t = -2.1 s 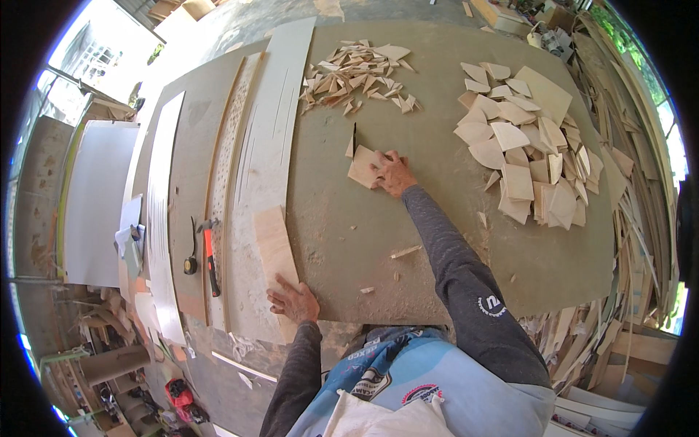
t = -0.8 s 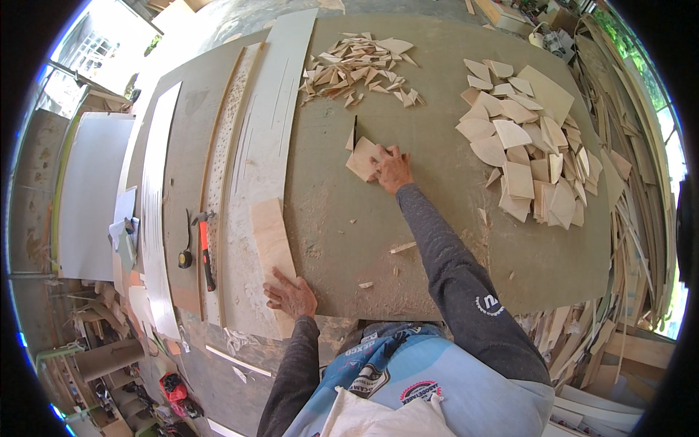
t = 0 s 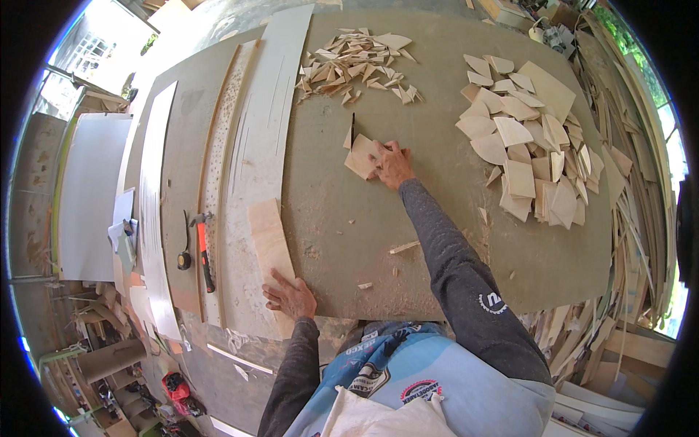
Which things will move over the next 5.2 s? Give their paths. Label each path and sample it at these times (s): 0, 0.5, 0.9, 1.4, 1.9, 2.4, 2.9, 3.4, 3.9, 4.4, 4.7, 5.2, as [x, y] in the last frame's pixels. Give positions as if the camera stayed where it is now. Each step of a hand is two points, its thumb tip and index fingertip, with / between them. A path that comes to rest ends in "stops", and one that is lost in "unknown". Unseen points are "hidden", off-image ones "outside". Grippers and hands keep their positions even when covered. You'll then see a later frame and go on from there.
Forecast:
small plywood piece: [363, 157] [366, 158] [368, 160] [365, 158] [368, 161] [366, 157] [364, 156] [365, 154] [366, 151] [365, 149] stops
right hand: [372, 178]/[372, 160] [376, 180]/[373, 160] [377, 182]/[374, 162] [375, 179]/[374, 160] [378, 183]/[375, 162] [374, 177]/[373, 159] [375, 169]/[372, 159] [372, 173]/[371, 158] [372, 169]/[371, 156] [370, 163]/[372, 153] [372, 161]/[371, 151] [372, 162]/[372, 145]

